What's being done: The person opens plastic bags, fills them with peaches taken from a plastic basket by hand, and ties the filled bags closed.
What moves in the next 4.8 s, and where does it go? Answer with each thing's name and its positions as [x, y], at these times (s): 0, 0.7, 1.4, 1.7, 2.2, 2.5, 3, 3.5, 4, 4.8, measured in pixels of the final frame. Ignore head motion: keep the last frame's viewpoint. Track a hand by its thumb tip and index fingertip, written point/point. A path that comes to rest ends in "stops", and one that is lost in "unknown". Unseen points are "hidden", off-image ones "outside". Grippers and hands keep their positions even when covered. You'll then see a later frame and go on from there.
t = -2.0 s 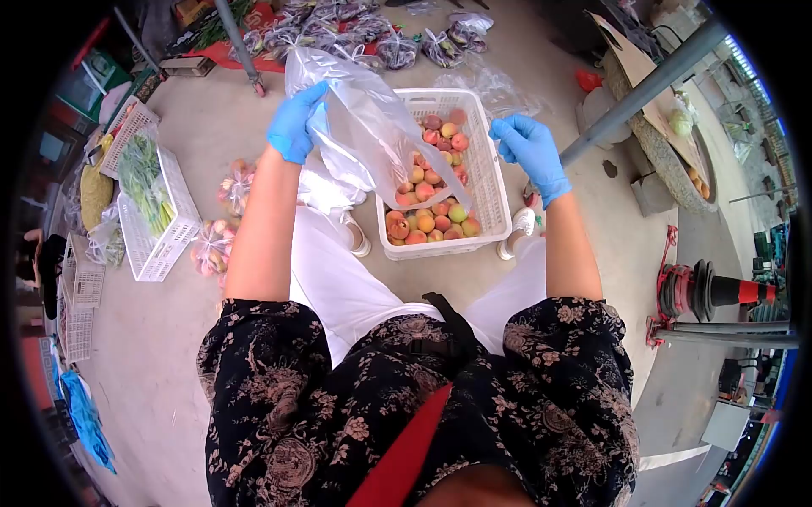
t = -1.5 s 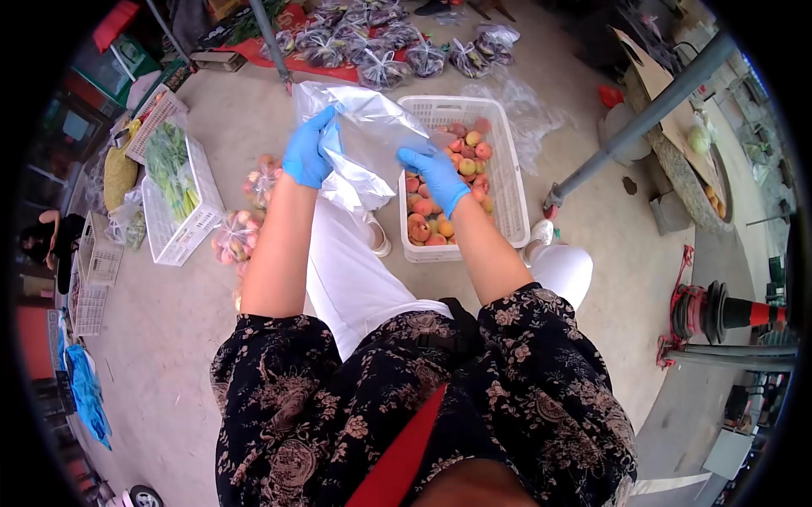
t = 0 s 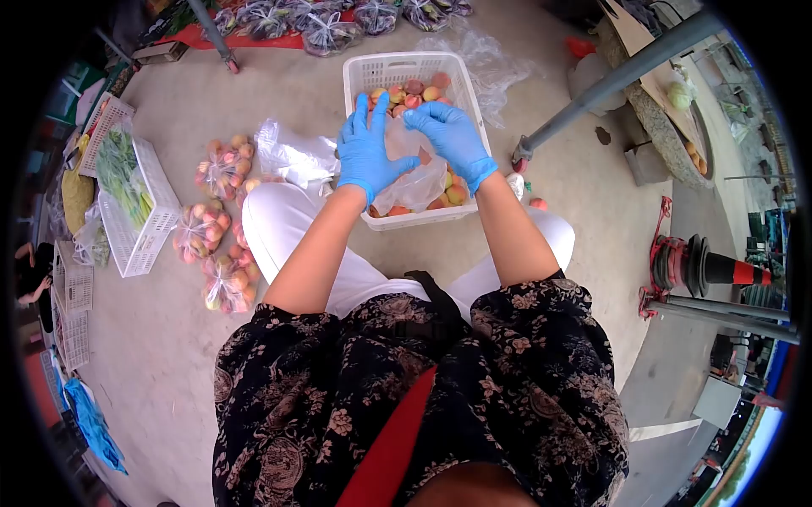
clear plastic bag: [409, 167] [397, 107] [359, 106] [364, 104] [372, 95] [374, 101] [377, 96] [371, 88] [372, 85] [366, 97]
pair of yellow-green peaches: hidden hidden hidden [436, 182] [432, 143] [379, 119] [380, 88] [375, 83] [372, 81] [364, 93]
pair of orange peaches: hidden hidden hidden hidden hidden hidden [421, 154] [416, 163] [401, 134] hidden
pair of red-orange peaches: hidden hidden hidden hidden hidden hidden [382, 164] [382, 164] [382, 164] [377, 181]
left hand: [410, 148]/[385, 97] [355, 93]/[357, 93] [302, 86]/[305, 82] [329, 83]/[332, 87] [357, 67]/[366, 78] [356, 76]/[366, 86] [330, 83]/[336, 86] [336, 81]/[343, 84] [351, 84]/[356, 81] [344, 83]/[351, 79]
right hand: [412, 116]/[411, 121] [444, 110]/[451, 111] [419, 165]/[422, 166] [418, 170]/[436, 169] [453, 135]/[429, 137] [385, 110]/[376, 117] [435, 117]/[436, 117] [411, 155]/[420, 156] [403, 114]/[386, 127] [367, 193]/[390, 192]

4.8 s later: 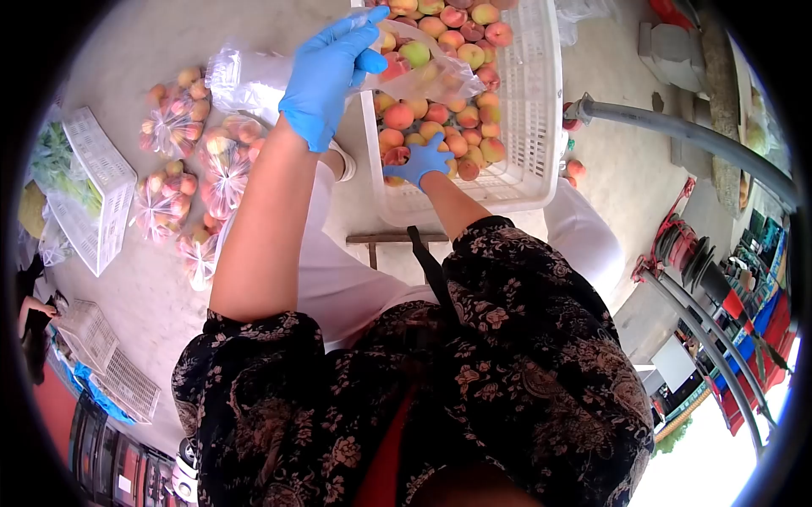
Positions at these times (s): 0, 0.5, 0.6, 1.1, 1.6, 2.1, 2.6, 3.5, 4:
clear plastic bag: [416, 63] [424, 46] [439, 53] [420, 65] [430, 47] [435, 45] [419, 35] [446, 46] [446, 35]
pair of yellow-green peaches: [414, 55] [415, 54] [415, 54] [416, 54] [427, 36] [432, 36] [418, 38] [454, 34] [449, 21]
pair of red-orange peaches: [403, 158] [420, 54] [412, 43] [394, 51] [412, 17] [417, 16] [396, 11] hidden hidden
pair of yellow-pink peaches: hidden hidden hidden [448, 164] [440, 162] [457, 107] [443, 34] [458, 56] [454, 44]
left hand: [368, 30]/[381, 17] [394, 28]/[404, 14] [406, 30]/[414, 15] [368, 29]/[379, 13] [375, 26]/[388, 11] [389, 33]/[400, 14] [329, 9]/outside [372, 18]/[376, 0] [378, 18]/[387, 2]
right hand: [385, 166]/[415, 159] [436, 51]/[414, 47] [388, 44]/[399, 45] [414, 179]/[440, 163] [410, 184]/[433, 172] [490, 101]/[453, 92] [455, 77]/[467, 56] [443, 151]/[463, 133] [459, 135]/[439, 119]

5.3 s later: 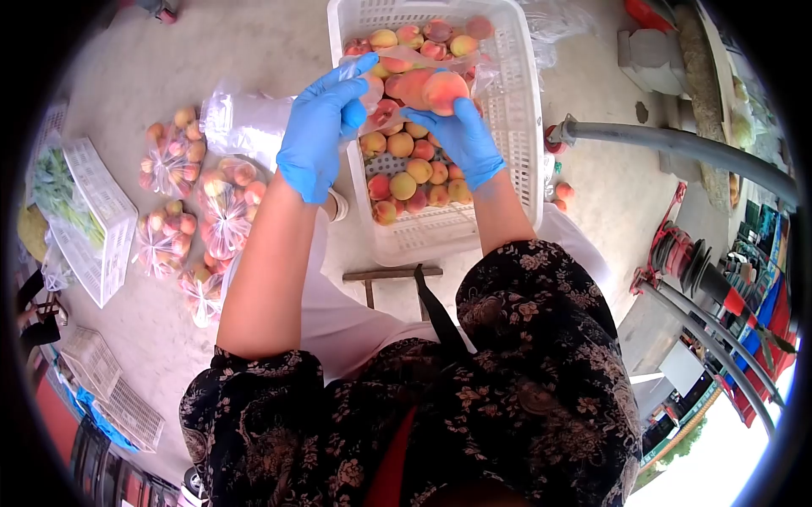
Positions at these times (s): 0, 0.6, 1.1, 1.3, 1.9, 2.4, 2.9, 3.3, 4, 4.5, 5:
clear plastic bag: [409, 89] [426, 88] [414, 81] [411, 80] [401, 92] [386, 73] [405, 86] [409, 82] [390, 84] [396, 83] [396, 60]
pair of red peaches: [429, 91] [422, 78] [403, 72] [399, 69] [387, 82] [371, 66] [383, 78] hidden hidden hidden hidden
pair of yellow-orange peaches: hidden hidden [424, 169] [429, 162] [413, 97] [389, 77] [404, 92] hidden hidden hidden hidden
pair of red and yellow peaches: hidden hidden hidden hidden [401, 187] [393, 172] [408, 162] [397, 79] [374, 91] hidden hidden
left hand: [363, 79]/[371, 61] [371, 72]/[382, 58] [354, 76]/[368, 63] [359, 73]/[367, 57] [346, 70]/[364, 50] [332, 67]/[343, 52] [347, 76]/[355, 59] [369, 79]/[374, 62] [277, 63]/[300, 44] [303, 51]/[319, 45] [310, 62]/[330, 51]
right hand: [455, 96]/[429, 78] [452, 197]/[458, 182] [420, 179]/[415, 155] [420, 166]/[420, 152] [455, 92]/[444, 89] [377, 185]/[393, 162] [405, 200]/[408, 159] [383, 99]/[405, 73] [461, 66]/[475, 37] [460, 54]/[471, 31] [382, 225]/[381, 210]

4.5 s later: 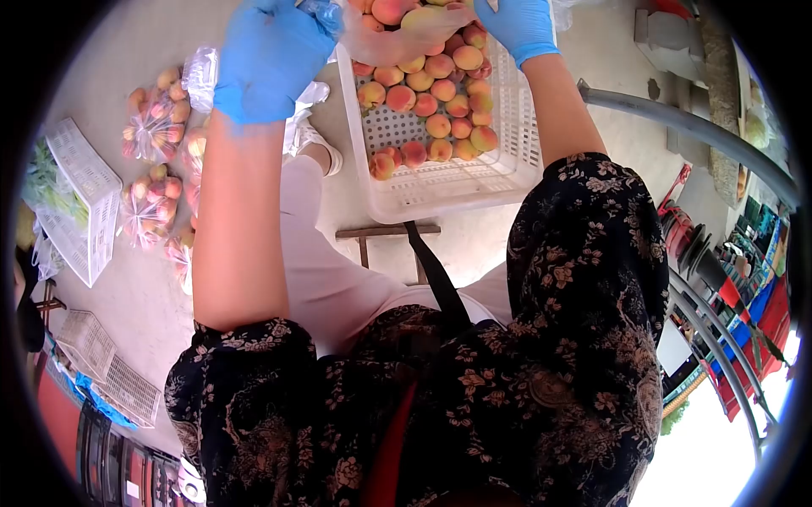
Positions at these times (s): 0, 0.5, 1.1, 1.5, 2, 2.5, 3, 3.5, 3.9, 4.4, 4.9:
clear plastic bag: [409, 23] outside outside [412, 3] [437, 18] [485, 137] [477, 141] [473, 150] [461, 141] [448, 133] [435, 131]
handful of orange-red peaches: [391, 161] [380, 156] [425, 71] [424, 5] [497, 5] [567, 280] hidden hidden hidden hidden hidden
left hand: outside outside [319, 17]/[337, 15] [358, 9]/[375, 13] outside [410, 87]/[424, 93] [439, 106]/[456, 96] [475, 124]/[484, 144] [454, 134]/[460, 133] [400, 123]/[406, 121] [398, 140]/[387, 142]
right hand: [480, 1]/outside [380, 179]/[379, 164] [449, 96]/[429, 82] [411, 29]/outside outside/[525, 3] [574, 94]/[545, 79] [522, 112]/[501, 98] [472, 160]/[462, 159] [459, 144]/[456, 144] [482, 127]/[491, 138] [489, 130]/[494, 134]

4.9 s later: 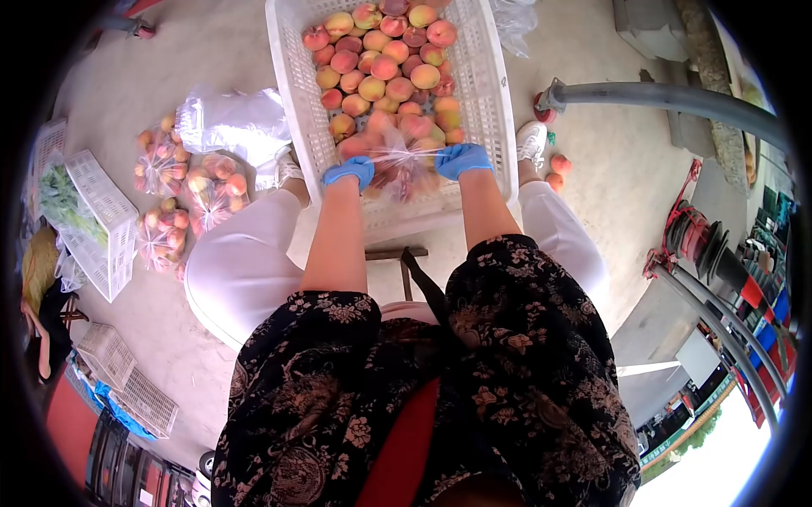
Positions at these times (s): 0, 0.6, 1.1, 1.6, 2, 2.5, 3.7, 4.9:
clear plastic bag: [400, 155] [397, 160] [397, 153] [400, 159] [393, 159] [392, 158] [335, 199] [250, 333]
left hand: [363, 167]/[355, 170] [381, 140]/[364, 118] [337, 145]/[341, 140] [408, 159]/[393, 119] [404, 163]/[399, 147] [353, 142]/[349, 155] [367, 150]/[387, 160] [234, 339]/[242, 339]
right hand: [458, 146]/[461, 150] [421, 138]/[412, 133] [447, 140]/[435, 137] [390, 143]/[385, 145] [382, 142]/[383, 151] [430, 135]/[439, 142] [423, 202]/[428, 195] [325, 222]/[341, 210]

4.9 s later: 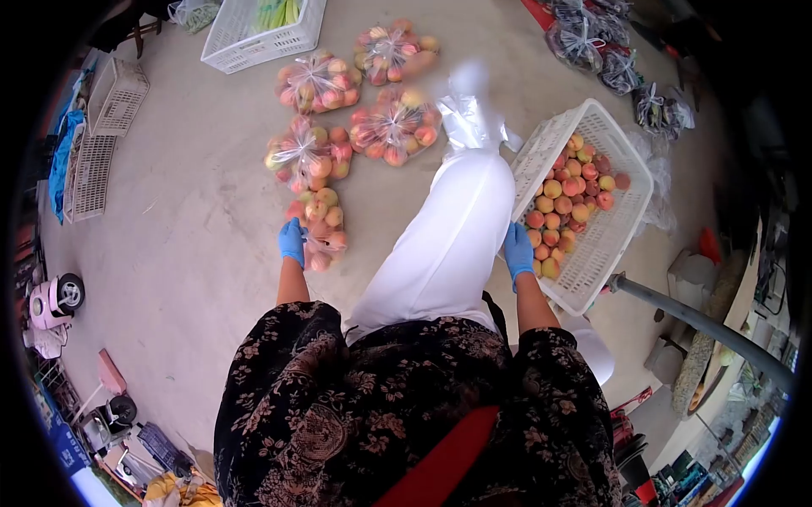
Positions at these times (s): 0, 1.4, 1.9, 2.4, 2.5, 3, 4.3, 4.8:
stack of plastic bags: [472, 117] [522, 87] [537, 147] [529, 94] [523, 61] [505, 84] [598, 168] [598, 168]
clear plastic bag: hidden hidden hidden [619, 200] [651, 221] [640, 238] [565, 268] [582, 284]
left hand: [296, 216]/[302, 224] [567, 86]/[566, 79] [585, 159]/[580, 140] [521, 28]/[505, 19] [502, 0]/outside [553, 78]/[525, 44] [592, 214]/[595, 216] [604, 274]/[592, 266]
right hand: [505, 227]/[508, 231] [554, 99]/[547, 96] [588, 126]/[574, 122] [667, 229]/[660, 215] [672, 265]/[669, 248] [680, 255]/[674, 235] [619, 273]/[607, 263] [610, 268]/[601, 272]

